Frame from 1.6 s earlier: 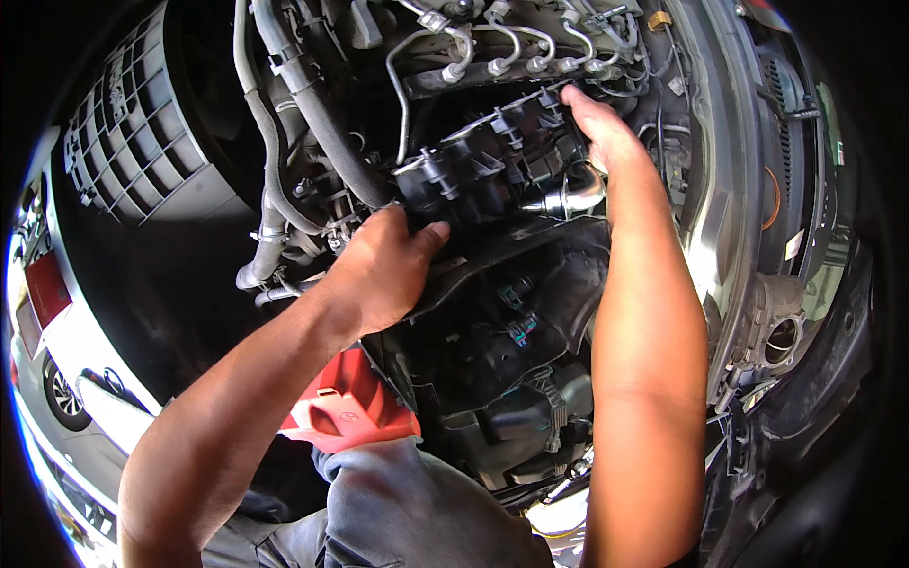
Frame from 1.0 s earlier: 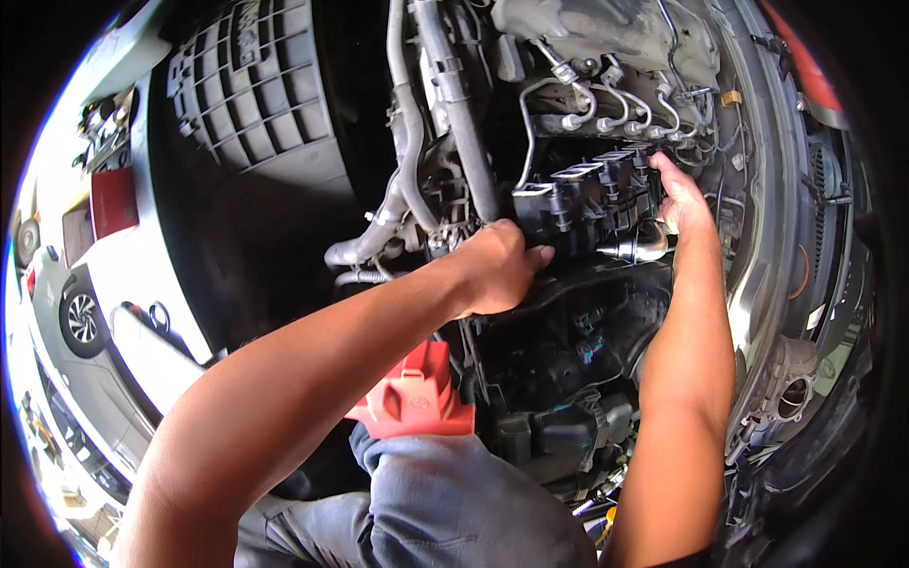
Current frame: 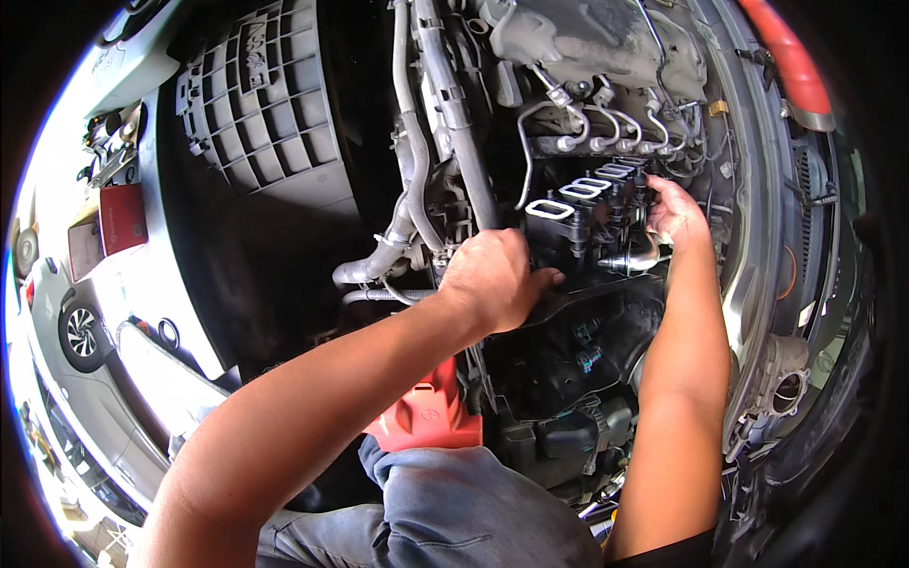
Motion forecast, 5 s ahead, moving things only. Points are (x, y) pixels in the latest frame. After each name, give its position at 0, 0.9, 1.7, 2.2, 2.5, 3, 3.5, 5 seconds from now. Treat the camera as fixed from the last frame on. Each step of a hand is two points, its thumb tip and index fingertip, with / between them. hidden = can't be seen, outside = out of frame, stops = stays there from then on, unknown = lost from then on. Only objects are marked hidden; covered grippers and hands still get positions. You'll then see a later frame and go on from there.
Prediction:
black plastic intake manifold: (589, 216) (596, 214) (584, 204) stops
left hand: (551, 279)/(507, 272) (520, 264)/(504, 240) (527, 284)/(508, 279) (529, 292)/(514, 264) (526, 294)/(515, 281) (540, 289)/(520, 262) (543, 277)/(526, 278) (521, 259)/(489, 268)
right hand: (642, 172)/(634, 181) (648, 188)/(643, 185) (652, 169)/(645, 176) (663, 172)/(649, 174) stops

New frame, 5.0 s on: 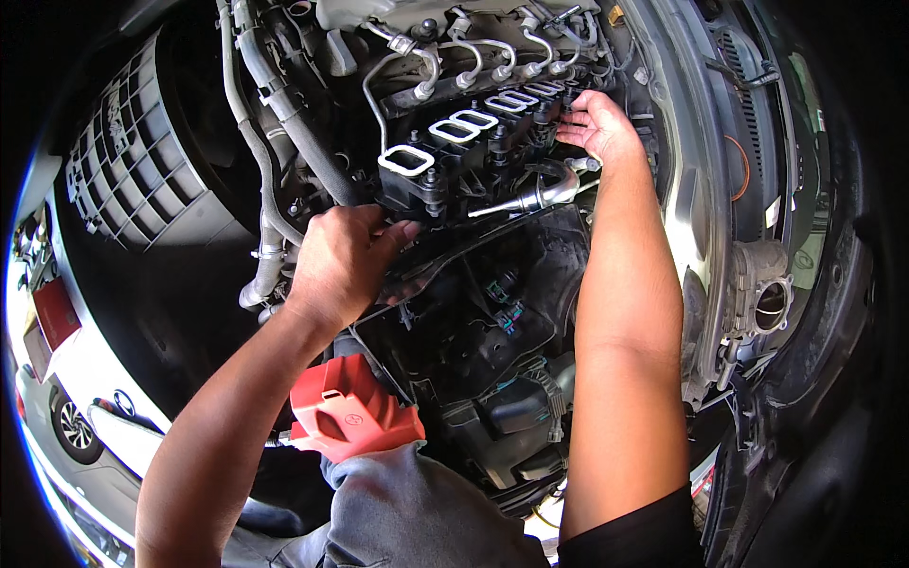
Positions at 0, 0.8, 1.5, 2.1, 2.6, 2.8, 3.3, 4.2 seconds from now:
black plastic intake manifold: (473, 146) (488, 145) (484, 141) (494, 142) (497, 134) stops
black corrugated wiring loom: hidden hidden hidden hidden (358, 253) (370, 242) (381, 228) (395, 247)
left hand: (409, 229)/(380, 249) (400, 231)/(376, 238) (444, 235)/(411, 241) (433, 240)/(405, 238) (139, 332)/(122, 309) (109, 376)/(89, 374) (126, 377)/(105, 373) (131, 382)/(109, 373)
right hand: (572, 96)/(565, 103) (567, 103)/(561, 100) (579, 99)/(573, 102) (568, 99)/(565, 105) (379, 228)/(405, 228) (386, 271)/(414, 267) (371, 195)/(379, 193) (414, 177)/(422, 180)

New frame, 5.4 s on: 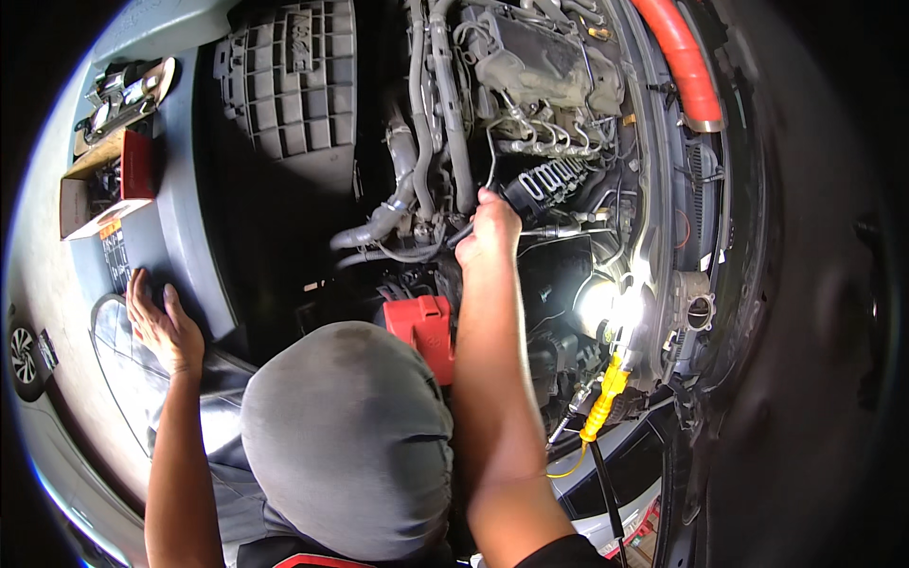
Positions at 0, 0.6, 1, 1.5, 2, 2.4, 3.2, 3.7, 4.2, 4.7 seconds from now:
black plastic intake manifold: (548, 185) (548, 185) (548, 185) (548, 185) (548, 185) (544, 182) (533, 187) (533, 185) (530, 187) (519, 183)
black corrugated wiring loom: (460, 236) (473, 213) (482, 217) (490, 189) (492, 191) (496, 183) (495, 183) (494, 184) (496, 186) (502, 192)
left hand: (167, 284)/(142, 267) (153, 279)/(132, 264) (283, 235)/(265, 206) (467, 211)/(483, 162) (476, 207)/(497, 171) (470, 209)/(497, 194) (472, 198)/(488, 168) (479, 201)/(476, 174) (474, 197)/(482, 171) (495, 226)/(480, 223)
right hand: (490, 180)/(483, 185) (554, 147)/(497, 170) (525, 154)/(480, 171) (547, 184)/(533, 185) (553, 203)/(554, 215) (543, 208)/(535, 212) (524, 223)/(518, 217) (522, 214)/(515, 210) (519, 214)/(518, 208) (580, 169)/(574, 171)

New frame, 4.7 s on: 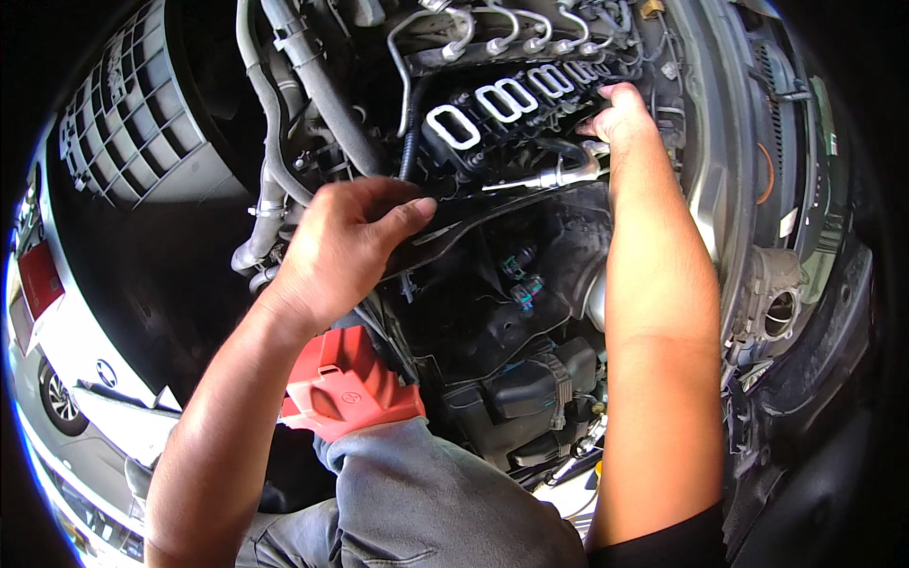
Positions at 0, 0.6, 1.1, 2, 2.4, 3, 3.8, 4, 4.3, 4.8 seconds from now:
black plastic intake manifold: (511, 114) (512, 116) (515, 110) (530, 118) (527, 114) (527, 109) (511, 102) stops
left hand: (428, 203)/(416, 197) (463, 209)/(444, 212) (475, 192)/(474, 202) (491, 167)/(450, 206) (474, 187)/(448, 204) (434, 203)/(428, 188) (462, 52)/(429, 90) (470, 44)/(448, 92) (456, 41)/(442, 74) (455, 49)/(445, 70)
right hand: (593, 85)/(586, 90) (601, 88)/(579, 88) (615, 85)/(585, 93) (592, 85)/(572, 92) (594, 83)/(576, 92) (588, 78)/(568, 79) (379, 198)/(411, 204) (373, 205)/(412, 207) (458, 174)/(495, 169) (457, 181)/(503, 168)

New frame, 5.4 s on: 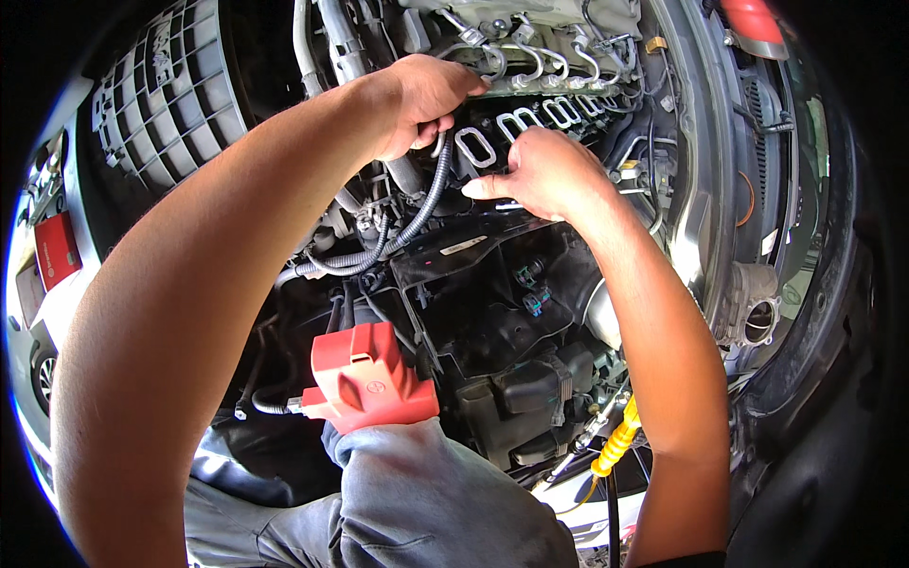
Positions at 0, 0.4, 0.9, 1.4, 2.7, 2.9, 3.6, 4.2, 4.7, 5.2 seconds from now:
black plastic intake manifold: (525, 135) (526, 134) (537, 121) (518, 130) (517, 136) (515, 134) (516, 134) (507, 133) (535, 117) (520, 130)
left hand: (499, 81)/(475, 105) (482, 96)/(461, 99) (451, 87)/(434, 77) (469, 225)/(456, 229) (496, 166)/(456, 197) (502, 177)/(449, 202) (503, 185)/(471, 220) (449, 203)/(419, 202) (433, 196)/(434, 149) (464, 213)/(462, 184)
right hand: (474, 199)/(531, 202) (475, 197)/(511, 182) (452, 169)/(476, 156) (586, 138)/(582, 138) (579, 110)/(570, 118) (579, 101)/(567, 114) (558, 122)/(557, 121) (515, 153)/(536, 155) (473, 161)/(497, 145) (590, 136)/(588, 136)

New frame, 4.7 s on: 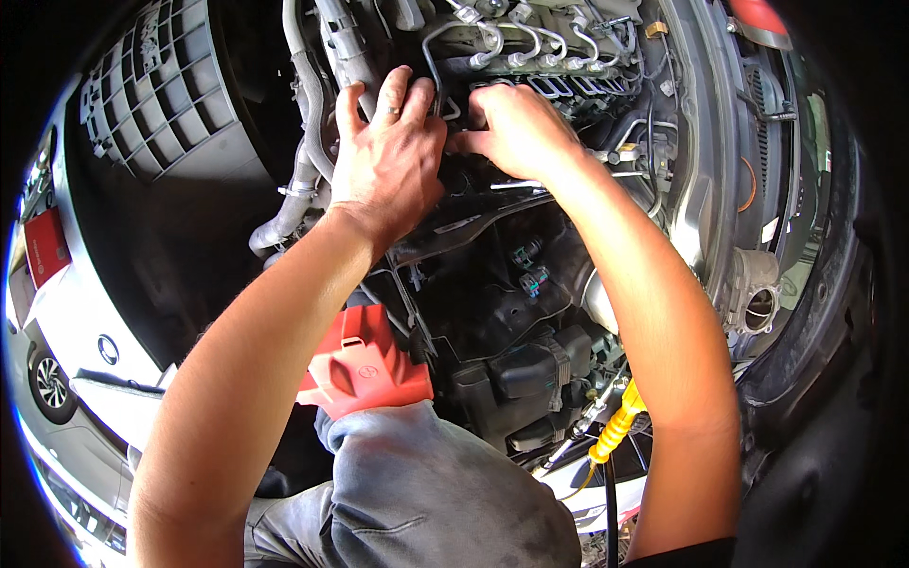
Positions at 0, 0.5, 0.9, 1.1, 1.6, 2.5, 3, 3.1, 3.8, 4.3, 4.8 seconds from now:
black plastic intake manifold: (533, 97) (517, 108) (513, 109) (512, 109) (510, 111) (509, 111) (507, 111) (507, 111) (503, 110) (499, 106) (507, 109)
left hand: (427, 176)/(428, 127) (459, 192)/(457, 163) (499, 122)/(479, 158) (497, 123)/(465, 167) (474, 140)/(462, 169) (479, 139)/(493, 147) (476, 141)/(486, 149) (476, 141)/(483, 152) (472, 149)/(476, 159) (502, 167)/(494, 178) (348, 244)/(350, 230)
right hand: (468, 140)/(492, 124) (588, 117)/(585, 118) (584, 87)/(567, 91) (569, 93)/(562, 99) (567, 96)/(562, 102) (594, 95)/(597, 98) (591, 91)/(586, 98) (591, 94)/(587, 100) (585, 93)/(583, 99) (583, 84)/(580, 94) (555, 120)/(553, 111)

